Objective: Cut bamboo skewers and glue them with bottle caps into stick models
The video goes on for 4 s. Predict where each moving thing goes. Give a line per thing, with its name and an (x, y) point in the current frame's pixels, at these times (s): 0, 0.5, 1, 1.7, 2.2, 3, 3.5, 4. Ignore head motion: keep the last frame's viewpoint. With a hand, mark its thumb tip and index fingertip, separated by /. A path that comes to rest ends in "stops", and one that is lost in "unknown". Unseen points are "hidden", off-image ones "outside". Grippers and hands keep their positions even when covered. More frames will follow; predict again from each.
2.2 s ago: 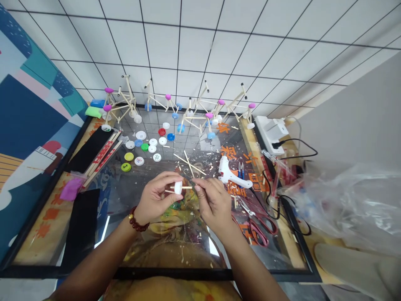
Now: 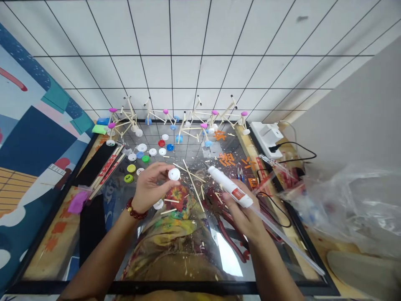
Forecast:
white bottle cap: (174, 174) (183, 182) (184, 183) (171, 168) (176, 175) (178, 175) (181, 178) (182, 178)
white hot glue gun: (231, 187) (210, 200) (209, 199) (231, 188) (221, 191) (218, 195) (212, 198) (214, 198)
left hand: (179, 182)/(175, 169) (186, 189)/(185, 178) (188, 190)/(189, 181) (173, 173)/(170, 166) (183, 181)/(180, 169) (176, 175)/(184, 171) (181, 178)/(186, 170) (182, 179)/(186, 170)
right hand: (226, 194)/(223, 186) (211, 207)/(207, 197) (209, 207)/(205, 197) (225, 196)/(220, 186) (218, 200)/(214, 190) (215, 202)/(212, 192) (211, 205)/(207, 195) (212, 205)/(209, 195)

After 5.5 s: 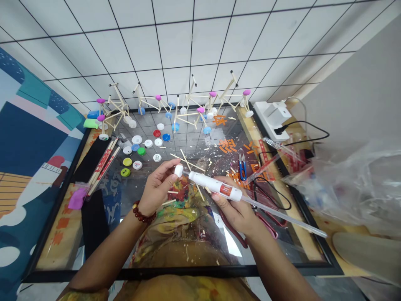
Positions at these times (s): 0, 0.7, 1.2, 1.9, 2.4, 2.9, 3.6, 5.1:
white bottle cap: (179, 171) (179, 171) (178, 172) (176, 168) (176, 170) (177, 171) (178, 172) (169, 168)
white hot glue gun: (215, 186) (216, 184) (215, 185) (211, 189) (211, 190) (208, 193) (211, 189) (236, 163)
left hand: (177, 176)/(178, 161) (177, 177)/(178, 162) (177, 177)/(178, 164) (175, 170)/(179, 162) (176, 171)/(180, 165) (176, 171)/(179, 168) (176, 172)/(178, 172) (172, 176)/(166, 163)
right hand: (214, 195)/(210, 186) (215, 193)/(212, 185) (214, 194)/(211, 188) (211, 196)/(209, 188) (210, 196)/(208, 189) (208, 198)/(206, 191) (210, 195)/(208, 188) (232, 172)/(231, 165)

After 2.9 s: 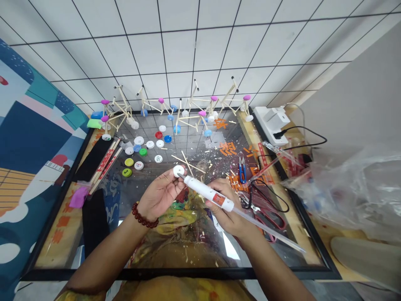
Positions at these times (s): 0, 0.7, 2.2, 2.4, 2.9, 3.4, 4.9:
white bottle cap with skewer attached: hidden hidden hidden hidden (153, 201) (153, 201) (194, 170)
white bottle cap: (179, 171) (179, 173) (171, 168) (169, 168) (158, 174) (137, 168) (166, 160)
white hot glue gun: (209, 193) (212, 189) (237, 165) (234, 164) (239, 161) stops
left hand: (178, 172)/(181, 169) (177, 173)/(180, 172) (174, 177)/(168, 164) (170, 178)/(164, 164) (160, 180)/(152, 169) (139, 172)/(132, 164) (164, 160)/(164, 153)
right hand: (209, 198)/(206, 192) (210, 196)/(208, 189) (232, 174)/(231, 167) (232, 169)/(232, 166) (231, 170)/(234, 168) (228, 198)/(230, 197) (192, 175)/(196, 167)

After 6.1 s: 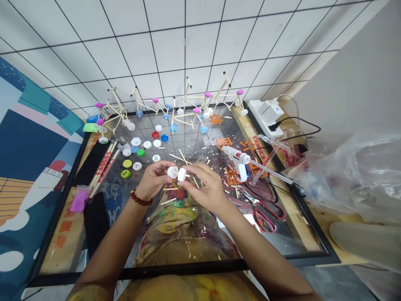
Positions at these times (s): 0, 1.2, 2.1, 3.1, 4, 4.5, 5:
white bottle cap with skewer attached: (182, 175) (182, 172) (184, 173) (185, 174) (187, 172) (187, 174) (189, 169)
left hand: (173, 180)/(173, 166) (176, 180)/(172, 166) (181, 182)/(176, 169) (183, 181)/(179, 170) (185, 181)/(180, 170) (186, 182)/(182, 173) (173, 173)/(171, 162)
right hand: (181, 182)/(181, 169) (189, 173)/(185, 175) (192, 174)/(188, 176) (192, 173)/(189, 176) (192, 172)/(190, 174) (192, 174)/(191, 176) (195, 170)/(194, 172)

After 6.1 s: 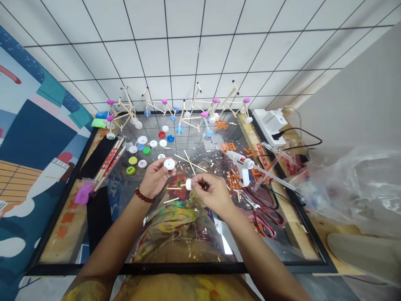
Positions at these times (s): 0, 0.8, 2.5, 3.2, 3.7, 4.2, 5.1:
white bottle cap with skewer attached: (189, 184) (185, 200) stops
white bottle cap: (169, 164) (179, 171) (184, 173) (182, 175) (177, 171) (180, 172) (180, 174)
white hot glue gun: (241, 161) (238, 160) (209, 176) (211, 176) (212, 180) (210, 183) (206, 188)
left hand: (169, 169)/(170, 160) (183, 176)/(181, 165) (188, 183)/(184, 169) (185, 179)/(182, 170) (176, 173)/(180, 168) (178, 175)/(182, 169) (179, 175)/(182, 171)
right hand: (194, 184)/(192, 186) (232, 168)/(236, 167) (213, 182)/(211, 197) (218, 182)/(214, 196) (216, 188)/(208, 193) unknown

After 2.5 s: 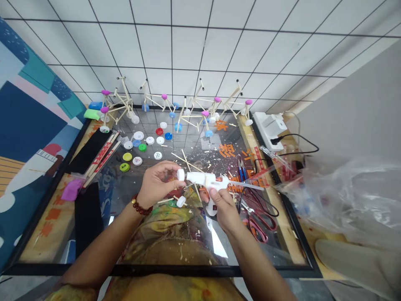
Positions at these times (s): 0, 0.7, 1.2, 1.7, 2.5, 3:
white hot glue gun: (208, 181) (210, 180) (211, 185) (209, 188) (204, 193) (211, 192)
left hand: (185, 185)/(181, 171) (182, 181)/(180, 172) (172, 174)/(177, 169) (174, 175)/(179, 170) stops

